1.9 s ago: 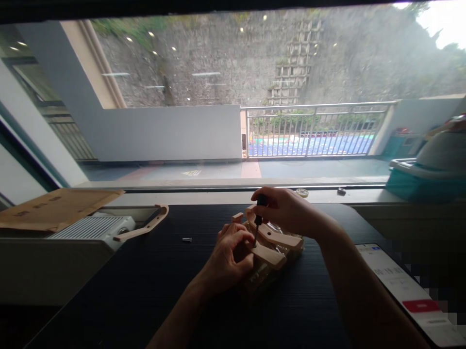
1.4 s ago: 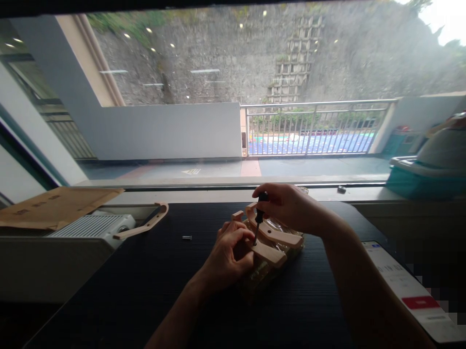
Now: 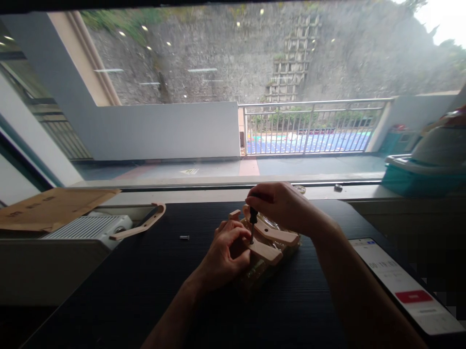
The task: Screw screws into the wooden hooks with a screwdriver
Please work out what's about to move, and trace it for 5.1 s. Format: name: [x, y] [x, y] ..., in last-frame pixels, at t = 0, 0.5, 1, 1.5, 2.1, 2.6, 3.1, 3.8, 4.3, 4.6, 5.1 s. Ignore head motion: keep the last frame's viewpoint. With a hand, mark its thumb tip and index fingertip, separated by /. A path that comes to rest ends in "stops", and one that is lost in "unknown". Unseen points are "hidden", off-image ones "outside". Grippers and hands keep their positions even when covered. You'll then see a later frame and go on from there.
right hand: [249, 201]/[251, 207] [257, 196]/[259, 205] [258, 198]/[256, 208] [251, 201]/[250, 205] [254, 202]/[250, 205] [254, 204]/[250, 201] [246, 206]/[253, 206] [254, 208]/[260, 212] [252, 216]/[256, 220] [252, 216]/[254, 220] [251, 209]/[258, 215]

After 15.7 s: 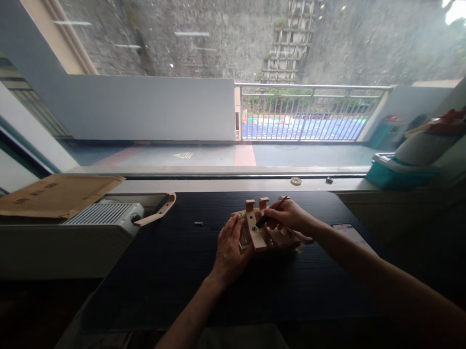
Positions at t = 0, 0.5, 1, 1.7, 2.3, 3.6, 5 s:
black-handled screwdriver: [268, 215] [278, 201] [264, 214] [270, 211] [260, 213] [256, 214] [260, 214]
left hand: [254, 242]/[245, 220] [256, 243]/[245, 221] [256, 243]/[246, 220] [253, 244]/[255, 235] stops
right hand: [265, 209]/[266, 216] [267, 204]/[266, 213] [260, 208]/[261, 218] [278, 214]/[269, 217] [267, 212]/[259, 221] [261, 213]/[251, 212] [262, 213]/[259, 212]

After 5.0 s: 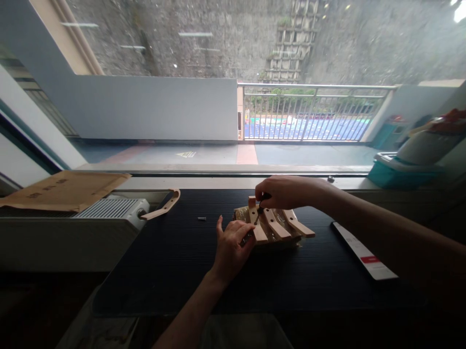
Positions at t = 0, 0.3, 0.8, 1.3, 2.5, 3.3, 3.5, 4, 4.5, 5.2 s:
black-handled screwdriver: [261, 208] [260, 208] [259, 208] [262, 204] [260, 207] [259, 206] [258, 208] [263, 207] [275, 220] [304, 210]
taped box with wooden hooks attached: [267, 228] [267, 227] [267, 227] [269, 226] [268, 227] [268, 227] [268, 226] [270, 227] [267, 229] [258, 211]
left hand: [254, 234]/[257, 230] [254, 234]/[257, 230] [254, 235]/[257, 231] [255, 236]/[256, 230] [255, 237]/[256, 231] [255, 236]/[256, 230] [254, 236]/[256, 231] [252, 234]/[250, 216] [254, 213]/[247, 212] [244, 207]/[250, 217]
right hand: [263, 207]/[259, 207] [257, 202]/[261, 207] [263, 205]/[258, 208] [266, 205]/[259, 203] [259, 203]/[262, 204] [259, 204]/[258, 205] [256, 205]/[258, 205] [262, 202]/[265, 204] [276, 223]/[272, 223] [311, 218]/[304, 213]

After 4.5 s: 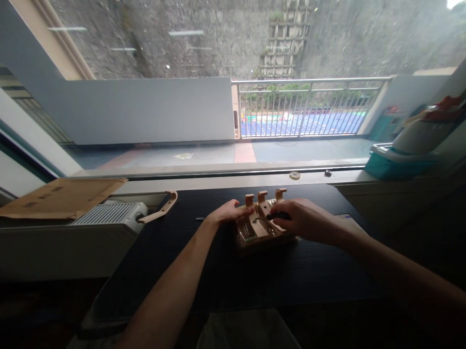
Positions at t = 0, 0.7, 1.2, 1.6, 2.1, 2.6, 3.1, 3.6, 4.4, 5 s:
black-handled screwdriver: [272, 216] [300, 205] [281, 189] [278, 201] [291, 229] [289, 229] [288, 227] [285, 226] stops
taped box with wooden hooks attached: [265, 226] [256, 208] [254, 199] [255, 213] [249, 213] [257, 216] stops
left hand: [252, 210]/[245, 210] [241, 205]/[248, 214] [249, 220]/[239, 201] [244, 218]/[234, 196] [239, 232]/[218, 199] [286, 203]/[278, 187] [275, 204]/[278, 190] [273, 206]/[278, 190] [275, 206]/[277, 188] [277, 206]/[276, 188]
right hand: [273, 219]/[269, 219] [307, 212]/[301, 208] [285, 192]/[278, 189] [274, 206]/[270, 200] [299, 236]/[295, 229] [295, 240]/[292, 228] [294, 239]/[289, 226] [289, 234]/[283, 223] [285, 232]/[278, 222] [292, 232]/[285, 228]

